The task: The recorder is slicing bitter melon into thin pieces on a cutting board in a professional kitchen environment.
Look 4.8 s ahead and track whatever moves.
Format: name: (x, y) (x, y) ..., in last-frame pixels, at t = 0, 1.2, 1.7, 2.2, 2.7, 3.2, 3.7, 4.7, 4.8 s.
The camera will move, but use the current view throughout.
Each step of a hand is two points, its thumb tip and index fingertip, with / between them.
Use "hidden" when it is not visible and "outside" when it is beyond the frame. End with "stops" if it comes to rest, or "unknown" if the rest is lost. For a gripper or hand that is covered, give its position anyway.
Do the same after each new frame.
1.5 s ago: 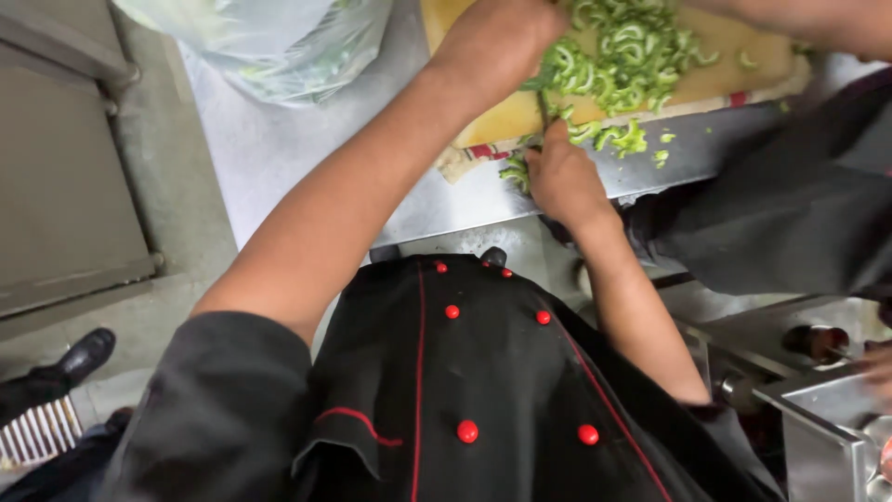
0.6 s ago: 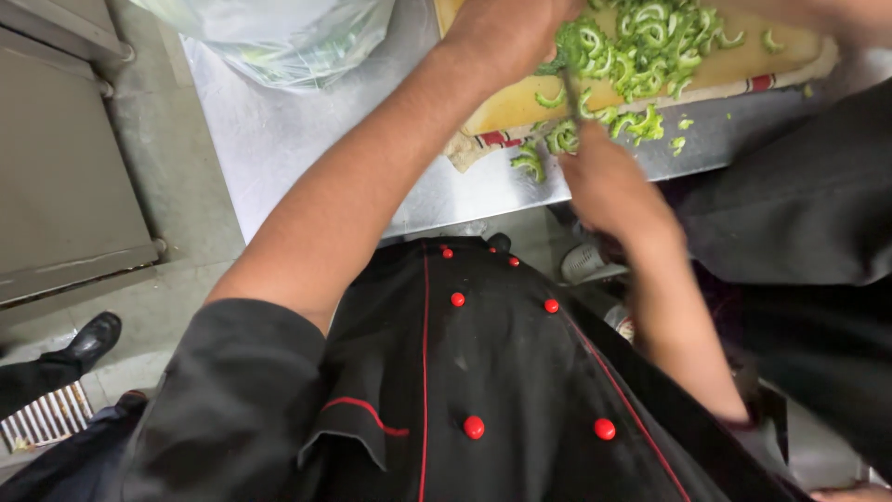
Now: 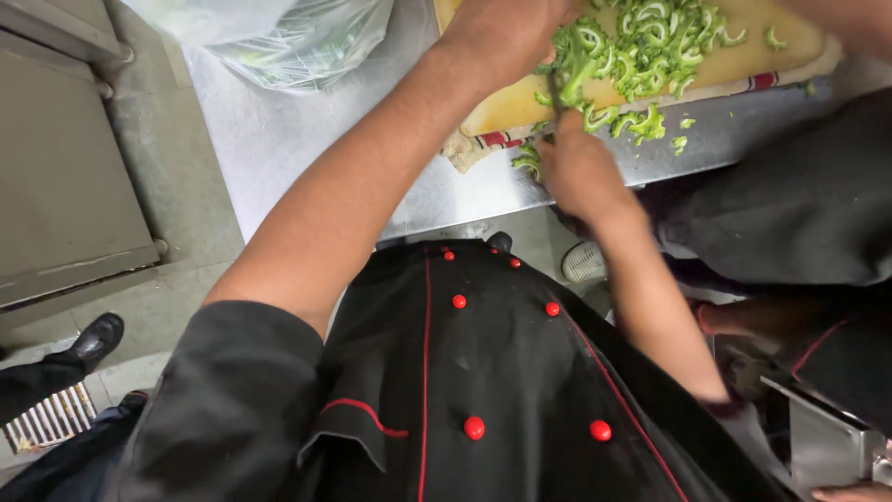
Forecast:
long knife with wooden handle: (556, 98) (586, 116) (602, 121) (587, 111) (559, 106) (556, 102) (558, 120) (619, 107) (666, 93)
pile of bitter melon slices: (644, 49) (644, 49) (644, 49) (644, 49) (644, 49) (644, 49) (644, 49) (660, 72) (696, 79)
left hand: (546, 46)/(569, 16) (549, 46)/(549, 20) (550, 58)/(552, 24) (548, 59)/(548, 28) (546, 49)/(544, 32) (549, 53)/(548, 29) (546, 48)/(551, 29) (560, 44)/(556, 27) (563, 46)/(559, 28)
right hand: (550, 151)/(575, 138) (571, 168)/(601, 163) (586, 182)/(616, 183) (572, 169)/(603, 166) (552, 154)/(579, 146) (545, 149)/(569, 138) (542, 151)/(567, 140) (605, 142)/(623, 149) (643, 126)/(664, 134)

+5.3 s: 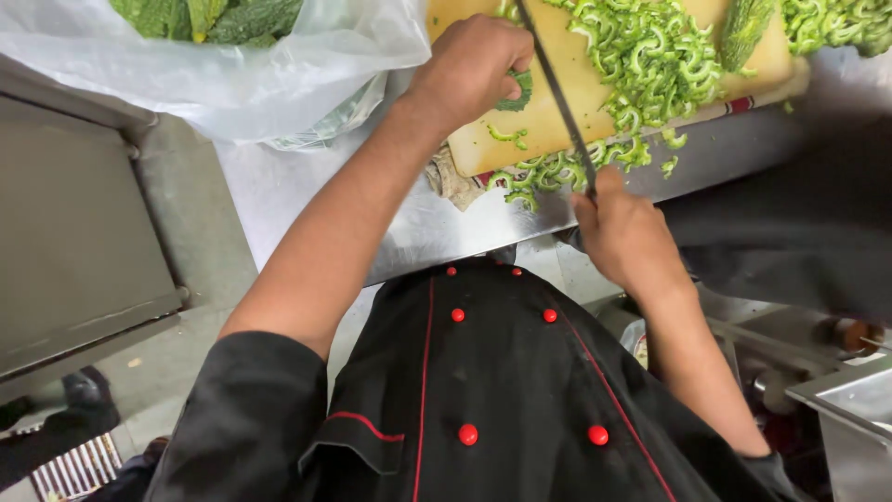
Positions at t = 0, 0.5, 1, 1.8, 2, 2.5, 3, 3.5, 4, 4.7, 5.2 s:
long knife with wooden handle: (571, 125) (540, 143) (574, 141) (537, 141) (558, 135) (559, 134) (526, 127) (531, 125) (527, 129) (541, 129) (549, 134)
left hand: (516, 93)/(508, 68) (517, 97)/(514, 72) (521, 95)/(511, 70) (523, 94)/(521, 70) (521, 100)/(521, 73) (523, 98)/(518, 71) (511, 99)/(509, 76) (516, 101)/(511, 78) (519, 106)/(513, 83) (513, 117)/(508, 89) (504, 122)/(498, 97)
right hand: (578, 195)/(604, 191) (538, 196)/(563, 193) (577, 213)/(605, 206) (538, 192)/(559, 183) (559, 200)/(585, 197) (558, 202)/(585, 195) (528, 179)/(550, 171) (535, 183)/(556, 171) (529, 195)/(553, 185) (554, 195)/(572, 189) (567, 209)/(586, 201)

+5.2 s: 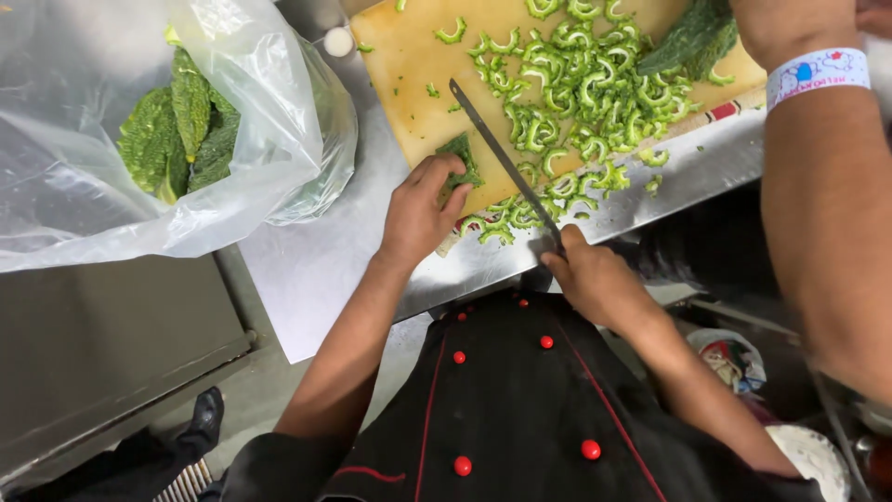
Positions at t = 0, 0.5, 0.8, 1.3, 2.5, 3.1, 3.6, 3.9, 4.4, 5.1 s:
long knife with wooden handle: (521, 184) (498, 96) (461, 70) (515, 184) (511, 194) (522, 195) (518, 199) (508, 199) (511, 192) (533, 209)
stacked bitter melon pieces: (459, 162) (462, 164) (464, 160) (464, 160) (480, 169) (487, 166) (486, 174) (484, 177) stops
left hand: (468, 186)/(457, 167) (466, 183)/(456, 162) (467, 172)/(456, 153) (471, 177)/(459, 159) (482, 173)/(474, 153) (493, 174)/(483, 153) (495, 180)/(482, 162) (495, 181)/(484, 165) stops
right hand: (546, 256)/(568, 244) (497, 165)/(514, 151) (472, 134)/(480, 117) (534, 252)/(558, 238) (525, 268)/(550, 255) (536, 260)/(562, 247) (526, 264)/(551, 246) (512, 247)/(536, 230) (515, 249)/(541, 234) (537, 269)/(566, 258)

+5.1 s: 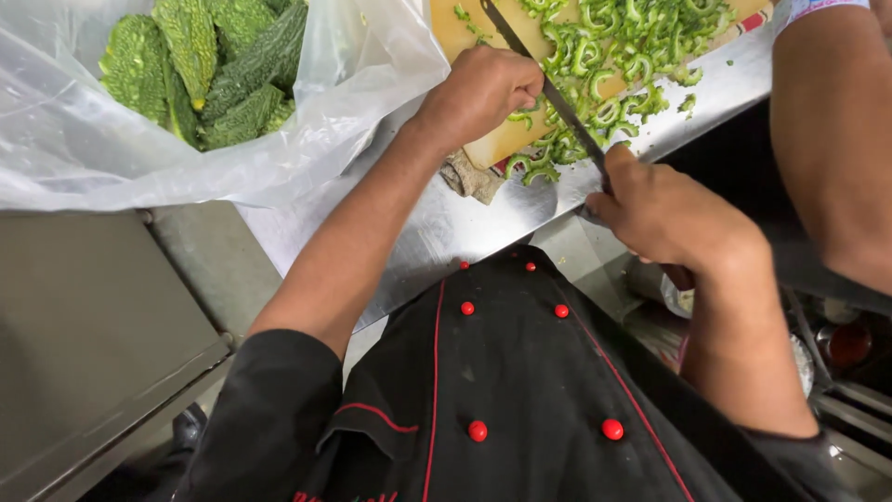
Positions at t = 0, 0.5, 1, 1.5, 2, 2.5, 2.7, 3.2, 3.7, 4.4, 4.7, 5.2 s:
long knife with wooden handle: (580, 131) (572, 116) (571, 127) (547, 119) (603, 85) (503, 148) (580, 125) (515, 135) (532, 144) (511, 127) stops
stacked bitter melon pieces: (524, 109) (527, 107) (525, 108) (489, 46) (470, 85) (444, 145) (491, 145) (498, 130) (504, 134) stops
pile of bitter melon slices: (627, 49) (627, 49) (627, 49) (627, 49) (631, 32) (590, 41) stops
left hand: (536, 105)/(528, 93) (532, 109)/(532, 94) (537, 109)/(531, 97) (528, 105)/(528, 99) (466, 45)/(467, 31) (453, 158)/(438, 123) (492, 160)/(488, 127) (500, 148)/(493, 126) (499, 151)/(502, 129) stops
right hand: (587, 196)/(615, 184) (583, 183)/(608, 168) (580, 194)/(603, 174) (561, 196)/(581, 180) (605, 165)/(633, 140) (545, 231)/(552, 223) (580, 204)/(598, 195) (543, 210)/(565, 198) (550, 213)/(571, 194) (541, 201)/(562, 187) (541, 205)/(560, 186) (540, 202)/(556, 192)

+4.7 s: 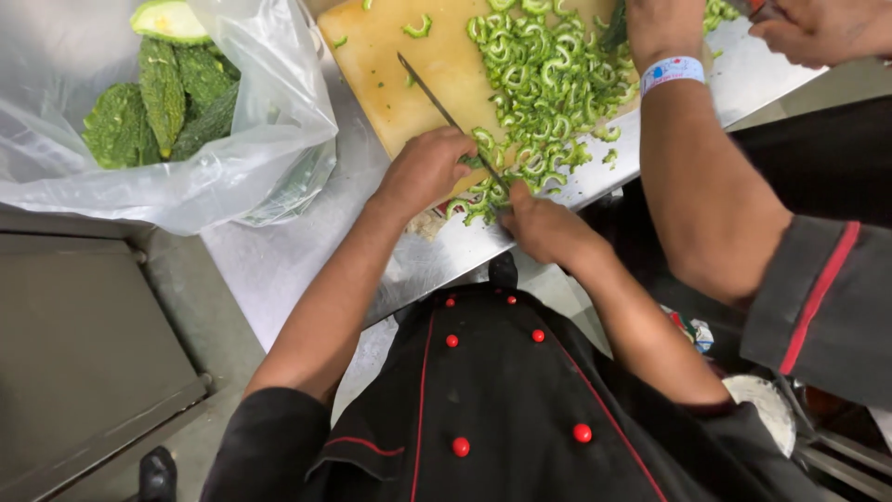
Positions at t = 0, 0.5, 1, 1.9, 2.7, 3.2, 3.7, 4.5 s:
long knife with wooden handle: (481, 156) (478, 156) (483, 162) (493, 112) (486, 113) stops
clear plastic bag of bitter melons: (167, 112) (167, 112) (167, 112) (167, 112) (35, 76) (72, 135) (212, 71) (184, 16)
left hand: (469, 172)/(471, 155) (469, 172)/(470, 157) (474, 171)/(467, 163) outside (43, 256)/outside (50, 195)/(17, 178) (295, 182)/(197, 158) (335, 64)/(299, 16)
right hand: (512, 222)/(529, 206) (511, 220)/(526, 212) (514, 229)/(527, 205) (498, 180)/(528, 135) (144, 217)/(117, 194) (174, 168)/(100, 93) (230, 118)/(197, 77) (526, 85)/outside

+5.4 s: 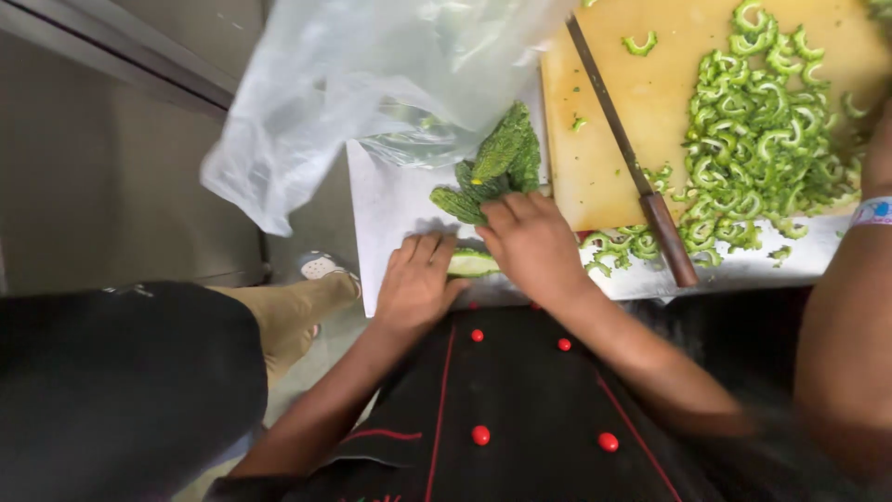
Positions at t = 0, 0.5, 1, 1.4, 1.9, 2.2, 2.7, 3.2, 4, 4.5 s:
pale bitter melon half: (468, 264) (466, 265) (473, 264) (423, 293) (428, 266) (384, 240) (392, 245) (444, 290) (452, 262) (455, 220)
yellow-tipped bitter melon half: (457, 205) (522, 271) (480, 276) (411, 281) (428, 261) (393, 237) (399, 242) hidden hidden hidden
dark green bitter melon half: (477, 184) (477, 184) (477, 184) (477, 184) (425, 253) (384, 256) (370, 255) (435, 292) (446, 270) (439, 221)
long green bitter melon half: (525, 165) (525, 165) (525, 165) (525, 165) (525, 165) (525, 165) (525, 165) (526, 189) (501, 317) (395, 316)
left hand: (463, 284)/(453, 238) (455, 260)/(459, 246) (472, 268)/(484, 246) (394, 242)/(402, 241) (387, 219)/(411, 209) (405, 245)/(389, 199) (419, 252)/(403, 207) (426, 236)/(438, 235) (454, 225)/(450, 214) (458, 220)/(470, 206)
right hand: (481, 230)/(486, 216) (523, 252)/(527, 238) (487, 273)/(501, 253) (495, 222)/(490, 198) (481, 265)/(489, 266) (438, 278)/(449, 268) (412, 278)/(438, 235) (537, 198)/(569, 165) (552, 289)/(570, 255) (456, 270)/(467, 221)

